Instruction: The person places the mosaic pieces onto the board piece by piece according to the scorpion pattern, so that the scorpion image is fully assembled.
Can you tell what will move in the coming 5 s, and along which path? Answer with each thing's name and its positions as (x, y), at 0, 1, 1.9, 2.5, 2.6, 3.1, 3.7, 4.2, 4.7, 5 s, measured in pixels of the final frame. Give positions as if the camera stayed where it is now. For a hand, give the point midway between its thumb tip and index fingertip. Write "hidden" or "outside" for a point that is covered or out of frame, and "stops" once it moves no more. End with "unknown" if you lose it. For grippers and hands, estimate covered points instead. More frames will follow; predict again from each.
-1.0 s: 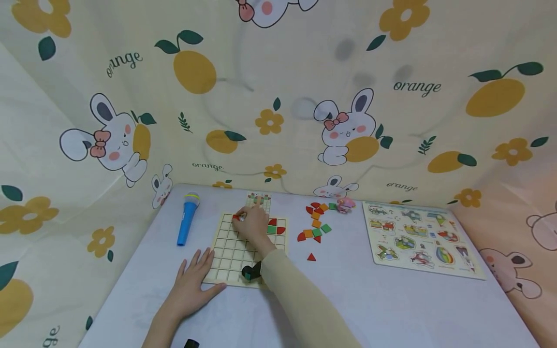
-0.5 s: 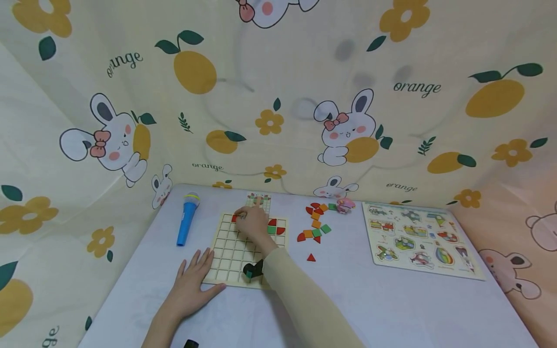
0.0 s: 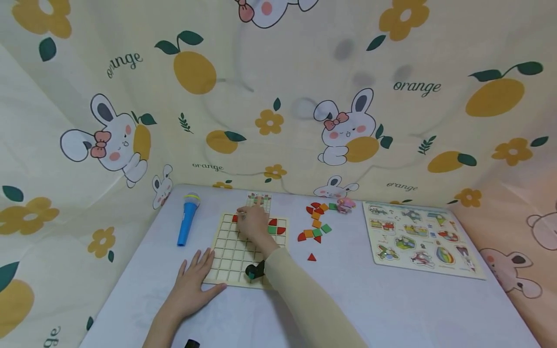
green square tile: (326, 228) (326, 228) (326, 228) (325, 228) (325, 230) (324, 231) (325, 232) (290, 220) (254, 221) (241, 225)
right hand: (243, 212) (293, 217) (333, 230) (332, 228) (332, 229) (332, 233) (333, 231) (297, 222) (260, 222) (248, 225)

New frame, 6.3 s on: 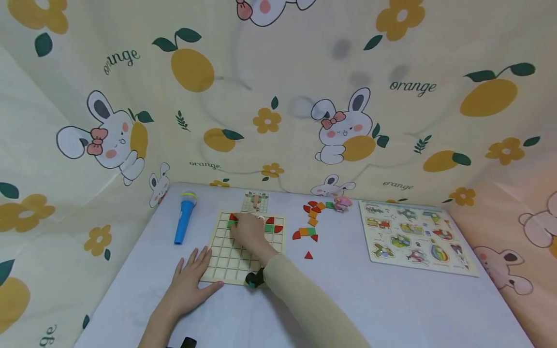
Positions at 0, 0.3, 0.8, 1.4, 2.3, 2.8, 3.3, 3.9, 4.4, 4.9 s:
red quarter-circle tile: (297, 235) (297, 235) (297, 235) (297, 235) (297, 235) (296, 235) (297, 237) (291, 227) (258, 226) (231, 227)
right hand: (237, 219) (239, 219) (285, 223) (323, 234) (303, 237) (301, 238) (301, 238) (294, 230) (262, 228) (236, 227)

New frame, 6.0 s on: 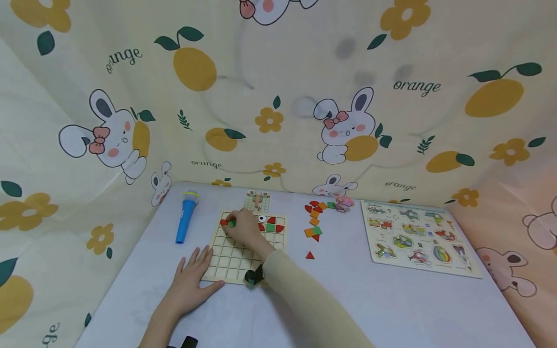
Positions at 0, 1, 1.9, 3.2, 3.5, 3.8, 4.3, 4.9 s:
green square tile: (317, 230) (317, 230) (317, 230) (317, 232) (317, 232) (317, 232) (319, 231) (307, 220)
right hand: (230, 223) (231, 222) (282, 218) (325, 233) (325, 233) (325, 234) (326, 232) (313, 222)

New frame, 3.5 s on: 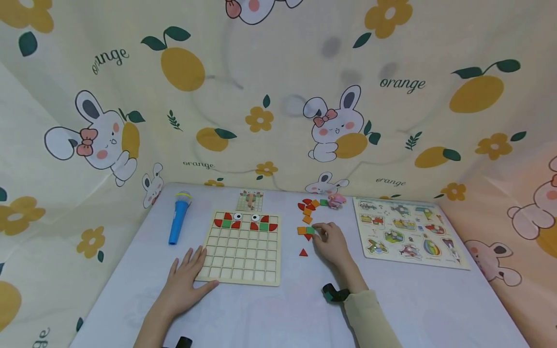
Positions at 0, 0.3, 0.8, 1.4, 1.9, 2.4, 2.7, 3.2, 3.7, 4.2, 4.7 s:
green square tile: (310, 230) (310, 230) (312, 229) (300, 218) (250, 222) (235, 230) stops
right hand: (317, 231) (318, 231) (319, 230) (306, 220) (258, 223) (244, 229) (244, 231) (243, 232) (242, 232) (241, 233) (248, 233)

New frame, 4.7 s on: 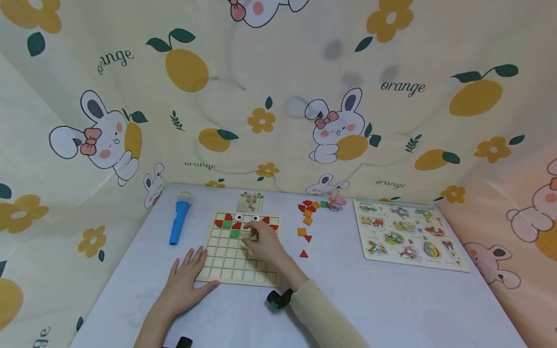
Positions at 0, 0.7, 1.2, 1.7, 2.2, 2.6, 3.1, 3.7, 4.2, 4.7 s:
red quarter-circle tile: (312, 209) (312, 209) (312, 209) (312, 209) (312, 209) (312, 209) (313, 209) (314, 213) (293, 216) (257, 230)
right hand: (249, 233) (314, 229) (319, 239) (320, 233) (317, 234) (317, 219) (317, 210) (319, 213) (299, 219) (262, 233)

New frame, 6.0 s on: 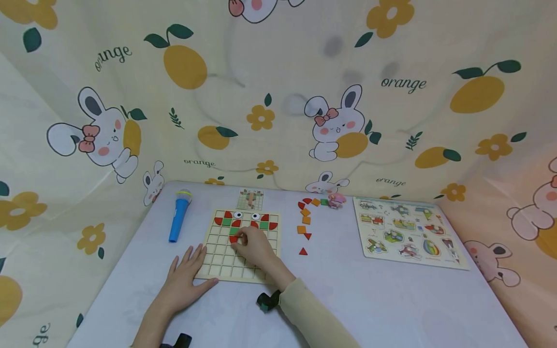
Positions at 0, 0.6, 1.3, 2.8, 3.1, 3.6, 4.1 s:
right hand: (238, 240) (239, 239) (240, 241) (319, 224) (321, 222) (315, 221) (321, 208)

